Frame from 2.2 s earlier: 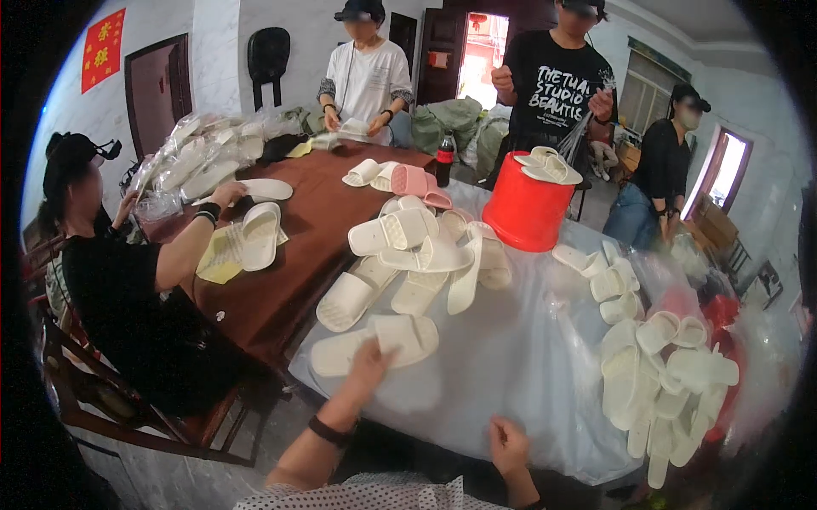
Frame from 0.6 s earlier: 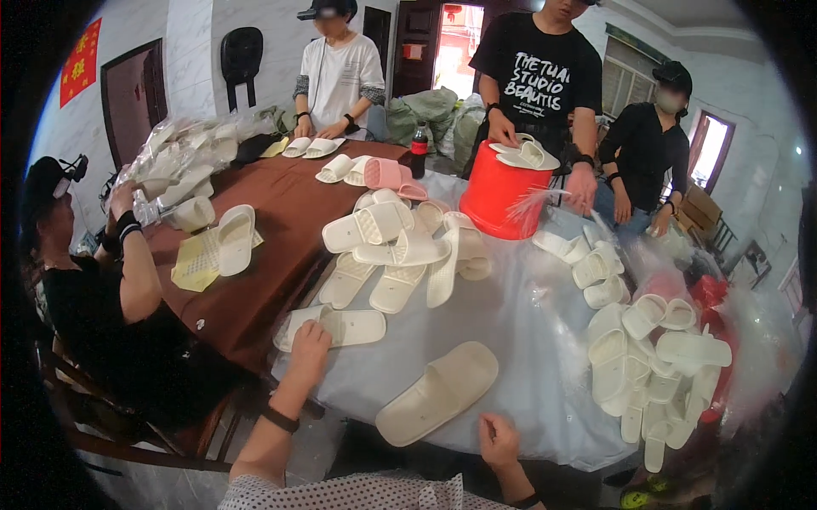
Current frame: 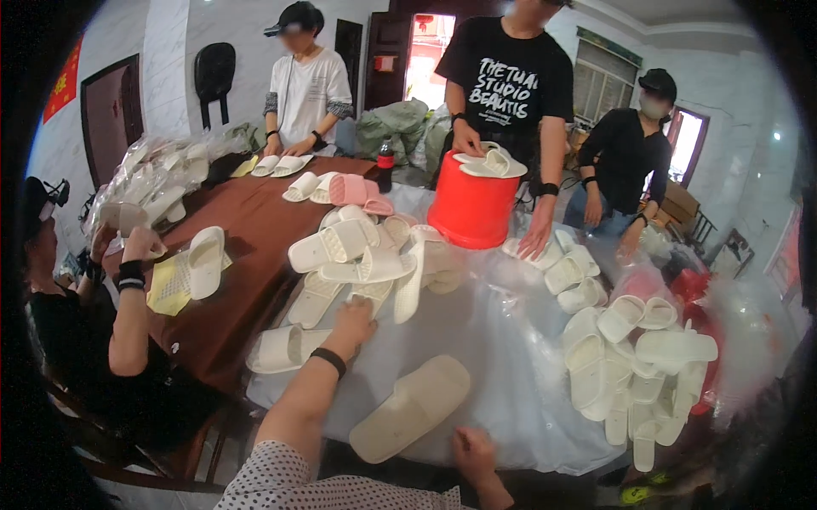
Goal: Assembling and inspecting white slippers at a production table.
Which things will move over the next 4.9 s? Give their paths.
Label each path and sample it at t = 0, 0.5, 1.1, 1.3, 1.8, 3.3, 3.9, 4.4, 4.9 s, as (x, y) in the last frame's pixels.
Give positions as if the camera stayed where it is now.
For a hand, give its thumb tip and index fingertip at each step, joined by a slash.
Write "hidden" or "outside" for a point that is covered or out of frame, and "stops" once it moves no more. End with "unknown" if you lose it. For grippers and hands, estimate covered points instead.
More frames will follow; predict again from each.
white slide slipper: (411, 408) (411, 408) (418, 416) (418, 417) (412, 413) (398, 372) stops
white slide slipper: (369, 296) (365, 366) (367, 374) (366, 376) (346, 332) (446, 426) (444, 423) (454, 425) (444, 427)
white slide slipper: (410, 278) (410, 278) (410, 278) (410, 278) (401, 333) (492, 439) (494, 427) stops
left hand: (371, 317)/(367, 304) (343, 410)/(365, 390) (363, 403)/(366, 379) (379, 375)/(389, 348) (335, 307)/(359, 275) (423, 435)/(423, 404) (424, 444)/(426, 433) (452, 433)/(453, 425) (471, 400)/(468, 402)
right hand: (457, 435)/(459, 430) (453, 437)/(456, 431) (450, 437)/(469, 419) (445, 432)/(471, 409) (429, 435)/(460, 404) (507, 443)/(529, 424) (478, 454)/(481, 437) (477, 429)/(481, 425) (480, 404)/(484, 400)

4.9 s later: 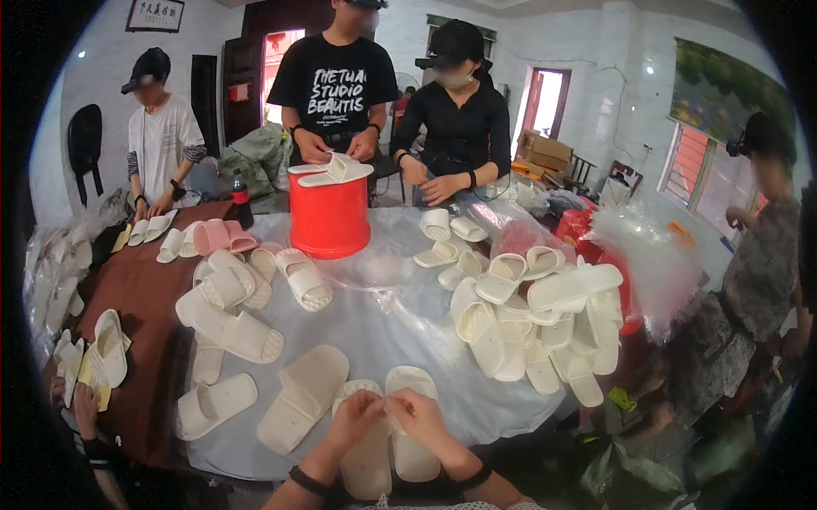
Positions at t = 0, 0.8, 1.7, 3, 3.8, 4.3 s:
white slide slipper: (363, 436) (366, 439) (367, 436) (371, 432) (411, 406) (399, 317)
white slide slipper: (414, 422) (416, 421) (415, 420) (416, 415) (438, 362) (416, 287)
left hand: (380, 403)/(380, 405) (388, 409)/(388, 407) (387, 407)/(390, 408) (363, 448)/(342, 424) (360, 448)/(351, 432) (353, 450)/(352, 440)
right hand: (389, 403)/(393, 398) (395, 393)/(397, 393) (395, 396)/(397, 398) (386, 424)/(399, 415) (426, 381)/(429, 377) (416, 300)/(421, 301)

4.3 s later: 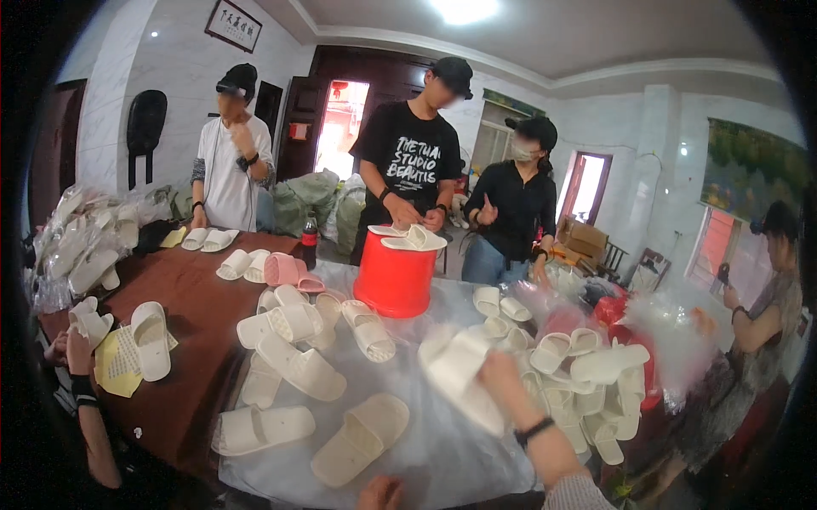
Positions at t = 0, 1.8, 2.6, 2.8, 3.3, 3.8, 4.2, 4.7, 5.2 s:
white slide slipper: (360, 439) (421, 476) (430, 474) (422, 474) (423, 473) (424, 474) (422, 476) (424, 476) (442, 475)
white slide slipper: (263, 428) (263, 428) (263, 428) (263, 428) (263, 428) (280, 444) (350, 470) (357, 468) (296, 440)
white slide slipper: (462, 379) (500, 333) stops
white slide slipper: (300, 366) (300, 366) (300, 366) (300, 366) (343, 389) (370, 393) stops
left hand: (402, 489)/(401, 480) (328, 453)/(324, 440) (312, 435)/(310, 429) (327, 455)/(319, 446) (338, 413)/(329, 387) (267, 451)/(242, 426) (329, 466)/(328, 435) (331, 468)/(321, 455) (264, 423)/(265, 413)
right hand: (481, 366)/(484, 367) (444, 475)/(451, 457) (451, 468)/(454, 455) (445, 473)/(450, 457) (445, 472)/(449, 459) (447, 472)/(451, 459) (445, 473)/(448, 460) (444, 469)/(447, 455) (463, 470)/(465, 458)

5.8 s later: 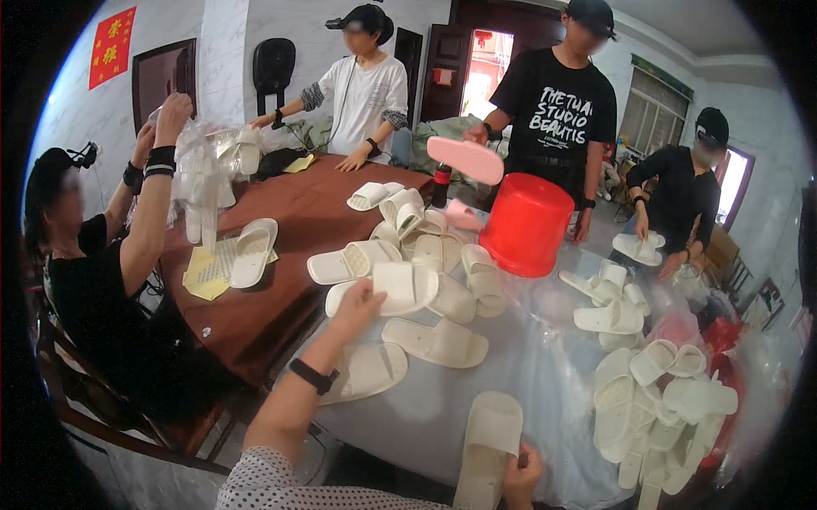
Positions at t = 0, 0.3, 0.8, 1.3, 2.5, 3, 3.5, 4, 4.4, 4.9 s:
white slide slipper: (489, 449) (487, 452) (474, 433) (440, 375) (454, 397) (491, 436) stops
white slide slipper: (384, 291) (378, 291) (252, 299) (383, 434) (360, 384) (395, 361) stops
white slide slipper: (351, 263) (339, 277) (316, 305) hidden (332, 337) stops
white slide slipper: (364, 293) (364, 293) (364, 293) (364, 293) (364, 293) (364, 293) (366, 286) (359, 235) (381, 219) (433, 420)
left hand: (382, 298)/(376, 298) (358, 297)/(354, 295) (213, 331)/(215, 288) (345, 454)/(344, 435) (361, 407)/(363, 397) (404, 355)/(407, 344) (390, 294)/(387, 294) (347, 228)/(353, 229) (347, 210)/(354, 196) (453, 473)/(457, 434)
right hand: (511, 454)/(518, 447) (509, 452)/(518, 444) (497, 438)/(504, 427) (441, 441)/(444, 415) (470, 399)/(486, 381) (512, 454)/(522, 440) (506, 451)/(516, 442) (505, 448)/(515, 440) (504, 450)/(515, 443) (506, 440)/(512, 438)

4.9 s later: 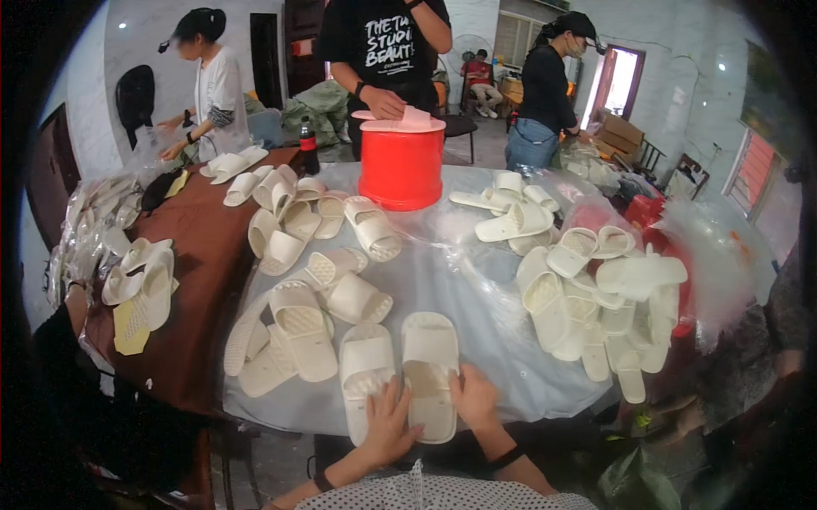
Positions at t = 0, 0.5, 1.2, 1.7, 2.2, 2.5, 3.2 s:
left hand: (418, 425)/(401, 386) (422, 430)/(422, 399) (430, 443)/(431, 409) (433, 425)/(437, 397) (436, 424)/(442, 401) (436, 425)/(441, 404) (435, 426)/(440, 408)
right hand: (453, 375)/(459, 370) (496, 354)/(502, 348) (523, 366)/(526, 364) (451, 430)/(456, 426) (485, 355)/(497, 353) (481, 357)/(489, 357) (516, 356)/(522, 355)

